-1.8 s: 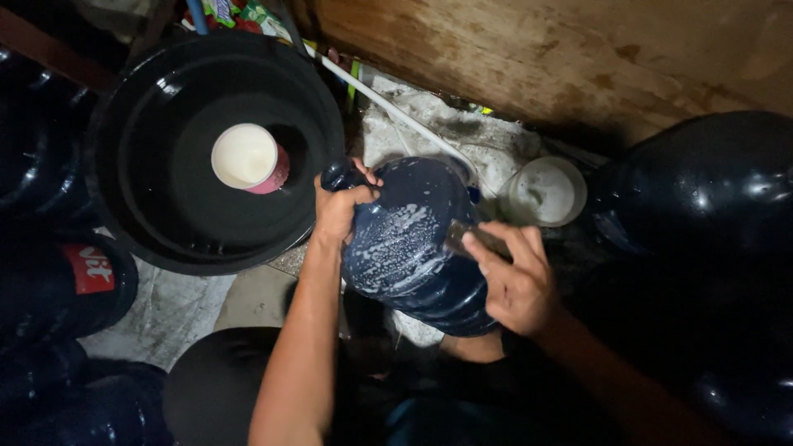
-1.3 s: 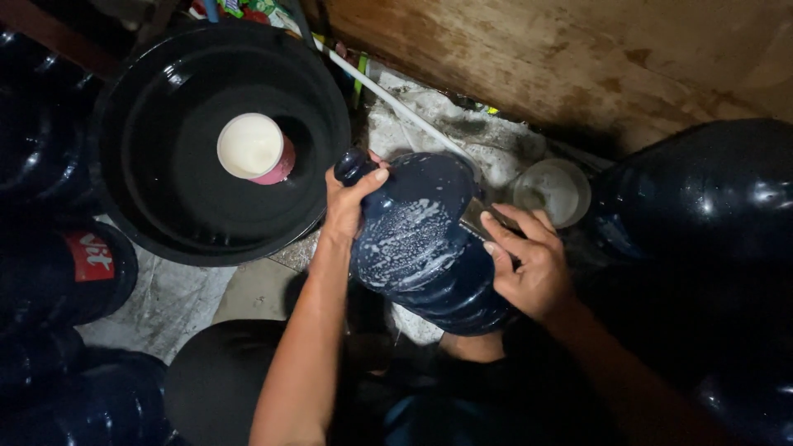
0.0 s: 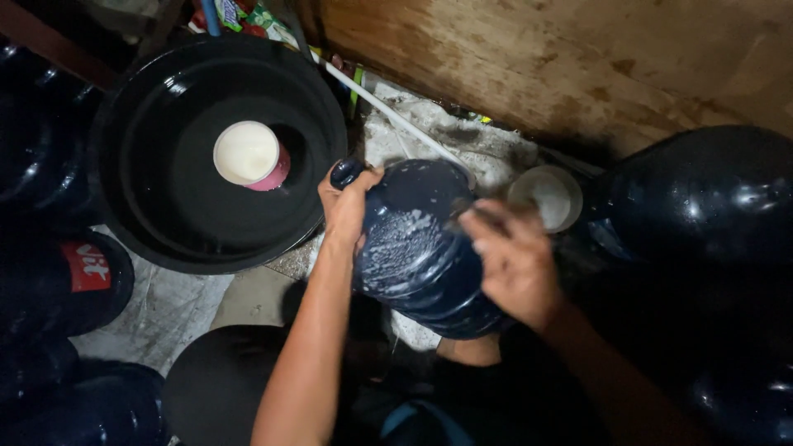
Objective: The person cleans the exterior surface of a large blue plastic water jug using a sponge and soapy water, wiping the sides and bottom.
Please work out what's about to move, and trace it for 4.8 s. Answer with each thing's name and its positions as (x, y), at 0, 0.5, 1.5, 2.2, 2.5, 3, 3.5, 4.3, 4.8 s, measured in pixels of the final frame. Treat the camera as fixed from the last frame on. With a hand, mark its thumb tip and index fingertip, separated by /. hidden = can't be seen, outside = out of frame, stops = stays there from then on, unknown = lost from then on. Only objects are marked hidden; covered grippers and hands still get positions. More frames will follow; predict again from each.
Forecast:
large blue plastic water jug: (428, 248) (417, 252) (429, 239) (429, 245) (432, 243) (431, 251) (437, 247) (429, 220) (427, 220)
small dark scrubbing sponge: (477, 217) (424, 228) (499, 244) (487, 198) (481, 169) (424, 192) (541, 196) (509, 170) (464, 229)
left hand: (378, 170)/(367, 171) (400, 177)/(388, 170) (399, 191)/(383, 172) (394, 196)/(381, 176) (382, 167)/(369, 162) (380, 157)/(382, 169) (391, 181)/(373, 175) (348, 196)/(325, 180) (349, 197)/(327, 181)
right hand: (479, 240)/(464, 217) (440, 251)/(403, 233) (504, 257)/(504, 229) (495, 214)/(485, 185) (492, 175)/(483, 143) (432, 201)/(410, 182) (549, 198)/(563, 202) (509, 177)/(516, 152) (457, 237)/(473, 211)

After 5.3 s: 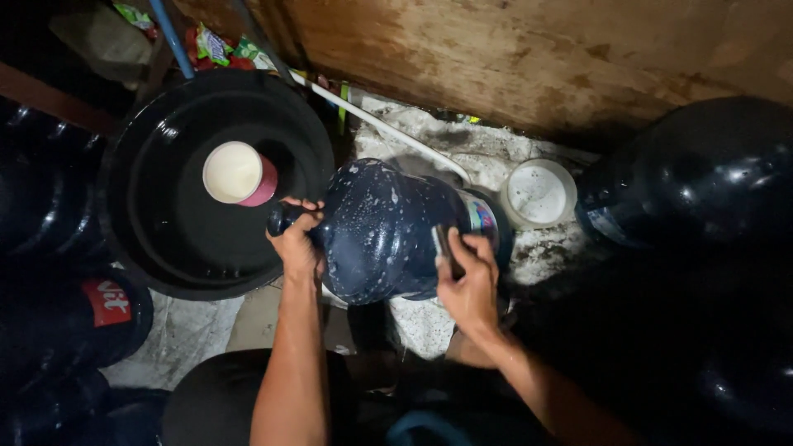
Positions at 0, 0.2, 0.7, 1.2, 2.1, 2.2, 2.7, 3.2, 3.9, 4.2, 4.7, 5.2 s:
large blue plastic water jug: (404, 230) (404, 232) (405, 236) (404, 242) (405, 244) (406, 245) (408, 243) stops
small dark scrubbing sponge: (446, 249) (439, 233) (443, 230) (503, 217) (475, 238) (459, 239) (441, 252) (450, 250) (441, 251) stops
left hand: (324, 218)/(302, 202) (325, 217)/(301, 201) (328, 220)/(306, 201) (339, 225)/(318, 201) (344, 202)/(325, 193) (346, 201)/(327, 191) (340, 201)/(326, 193) (337, 197)/(323, 191) stops
right hand: (439, 257)/(451, 230) (437, 246)/(444, 217) (443, 244)/(451, 215) (496, 228)/(510, 201) (477, 238)/(486, 212) (453, 256)/(458, 220) (443, 268)/(441, 231) (451, 272)/(452, 232) (443, 267)/(444, 230) (439, 269)/(446, 232) (440, 252)/(454, 222) (438, 263)/(450, 231)

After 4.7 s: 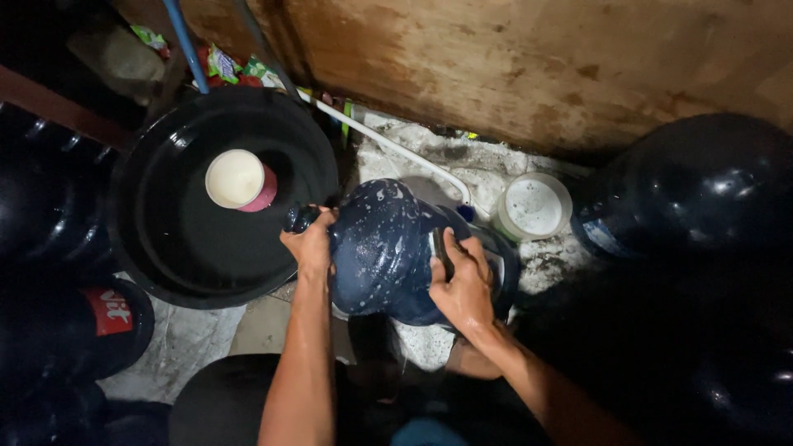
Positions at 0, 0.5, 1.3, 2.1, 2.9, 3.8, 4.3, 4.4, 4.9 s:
small dark scrubbing sponge: (441, 250) (438, 255) (453, 246) (455, 243) (459, 252) (450, 212) (443, 279) (458, 248) (450, 270)
left hand: (336, 212)/(320, 207) (334, 212)/(320, 206) (343, 225)/(321, 209) (345, 223)/(324, 209) (345, 210)/(319, 200) (352, 223)/(334, 207) (336, 219)/(319, 215) stops
right hand: (437, 262)/(449, 232) (434, 272)/(446, 241) (447, 258)/(459, 230) (455, 253)/(464, 226) (457, 261)/(474, 231) (453, 212)/(456, 195) (437, 299)/(448, 275) (456, 259)/(470, 239) (444, 284)/(458, 262)

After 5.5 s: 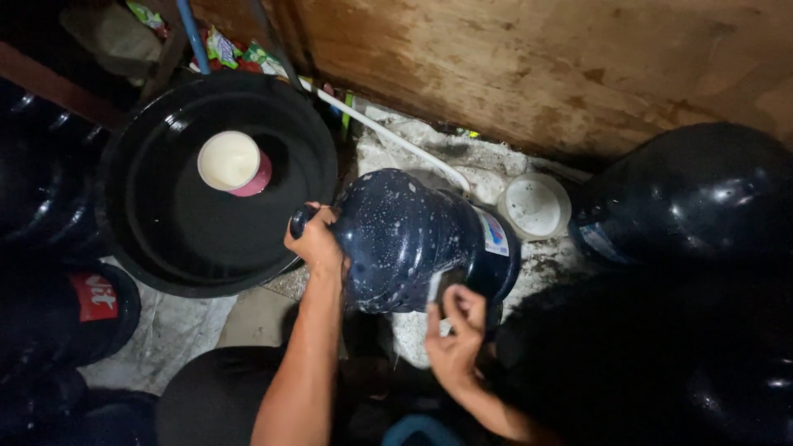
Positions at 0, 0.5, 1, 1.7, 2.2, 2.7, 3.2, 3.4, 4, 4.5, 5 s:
large blue plastic water jug: (419, 243) (415, 237) (417, 239) (418, 237) (422, 240) (417, 232) (414, 226) (413, 228) (419, 238) stops
small dark scrubbing sponge: (444, 287) (453, 291) (438, 278) (437, 278) (446, 272) (470, 244) (450, 235) (469, 232) (466, 224) (453, 255) (468, 228)
left hand: (334, 214)/(318, 209) (319, 210)/(306, 219) (322, 213)/(308, 220) (323, 210)/(308, 215) (328, 214)/(314, 209) (345, 198)/(319, 173) (355, 206)/(330, 193) (360, 212)/(335, 195) (355, 212)/(332, 199) (351, 226)/(337, 204) (358, 233)/(340, 209)
right hand: (433, 306)/(443, 287) (444, 304)/(455, 286) (426, 296)/(440, 272) (427, 300)/(442, 271) (439, 291)/(452, 267) (462, 261)/(479, 238) (444, 254)/(458, 225) (464, 250)/(481, 225) (467, 239)/(475, 218) (451, 274)/(465, 245) (469, 244)/(478, 219)

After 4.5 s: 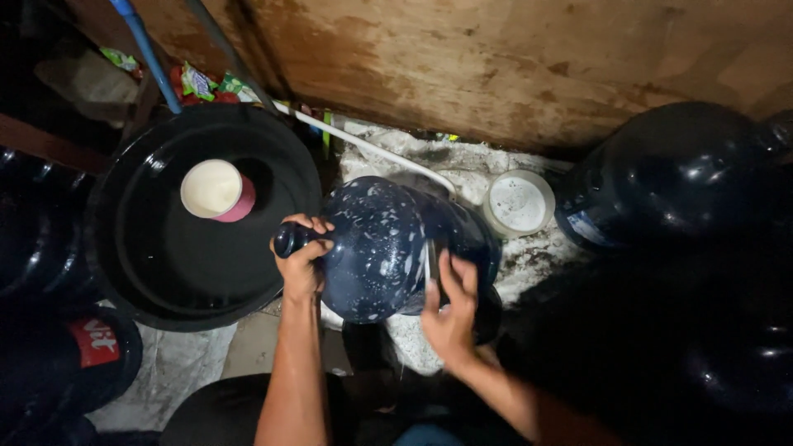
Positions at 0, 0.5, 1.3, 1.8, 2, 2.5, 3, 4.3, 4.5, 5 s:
small dark scrubbing sponge: (434, 264) (450, 234) (501, 184) (497, 185) (426, 197) (418, 205) (416, 219) (435, 197) (438, 227) (443, 195)
left hand: (329, 247)/(312, 227) (337, 253)/(316, 232) (329, 222)/(304, 213) (312, 207)/(283, 196) (319, 200)/(302, 193) (316, 210)/(301, 207) (312, 216)/(294, 212) (348, 241)/(325, 224) (342, 238)/(318, 219) (353, 227)/(332, 207)
right hand: (434, 283)/(444, 252) (452, 249)/(459, 224) (503, 190)/(505, 182) (502, 191)/(506, 193) (433, 213)/(428, 191) (423, 217)/(417, 193) (422, 247)/(417, 214) (440, 198)/(435, 182) (437, 252)/(443, 215) (449, 213)/(434, 190)

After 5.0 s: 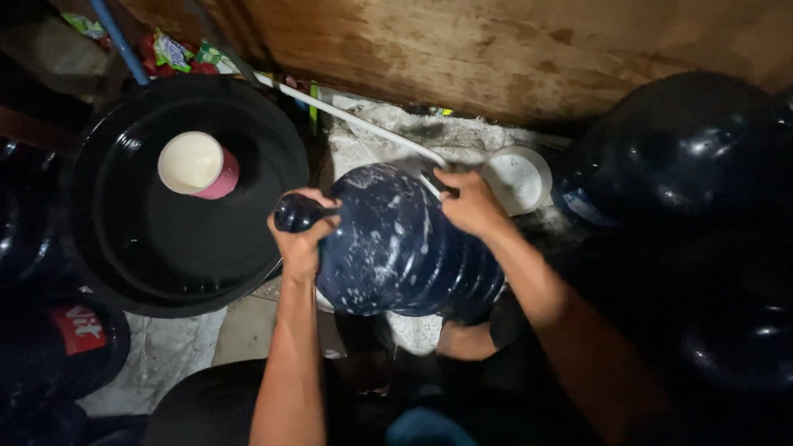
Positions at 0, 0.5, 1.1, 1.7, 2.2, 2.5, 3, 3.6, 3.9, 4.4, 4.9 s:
large blue plastic water jug: (404, 244) (398, 235) (397, 243) (396, 251) (380, 229) (371, 208) (370, 213) (354, 194) (333, 197) (335, 165) (328, 162)
small dark scrubbing sponge: (439, 185) (450, 264) (429, 245) (444, 208) (485, 172) (498, 162) (468, 128) (439, 161) (434, 113) (479, 144) (449, 193)
left hand: (345, 221)/(322, 200) (324, 226)/(296, 206) (323, 226)/(303, 212) (318, 231)/(297, 213) (264, 222)/(235, 207) (246, 215)/(217, 205) (266, 205)/(237, 203) (233, 226)/(207, 210) (191, 240)/(157, 215) (169, 235)/(138, 221) (158, 235)/(127, 225)
right hand: (445, 204)/(430, 180) (448, 282)/(459, 249) (429, 276)/(442, 233) (449, 227)/(440, 201) (492, 181)/(493, 162) (498, 172)/(506, 162) (467, 141)/(465, 121) (451, 198)/(449, 151) (463, 131)/(444, 107) (480, 165)/(489, 133) (452, 216)/(450, 196)

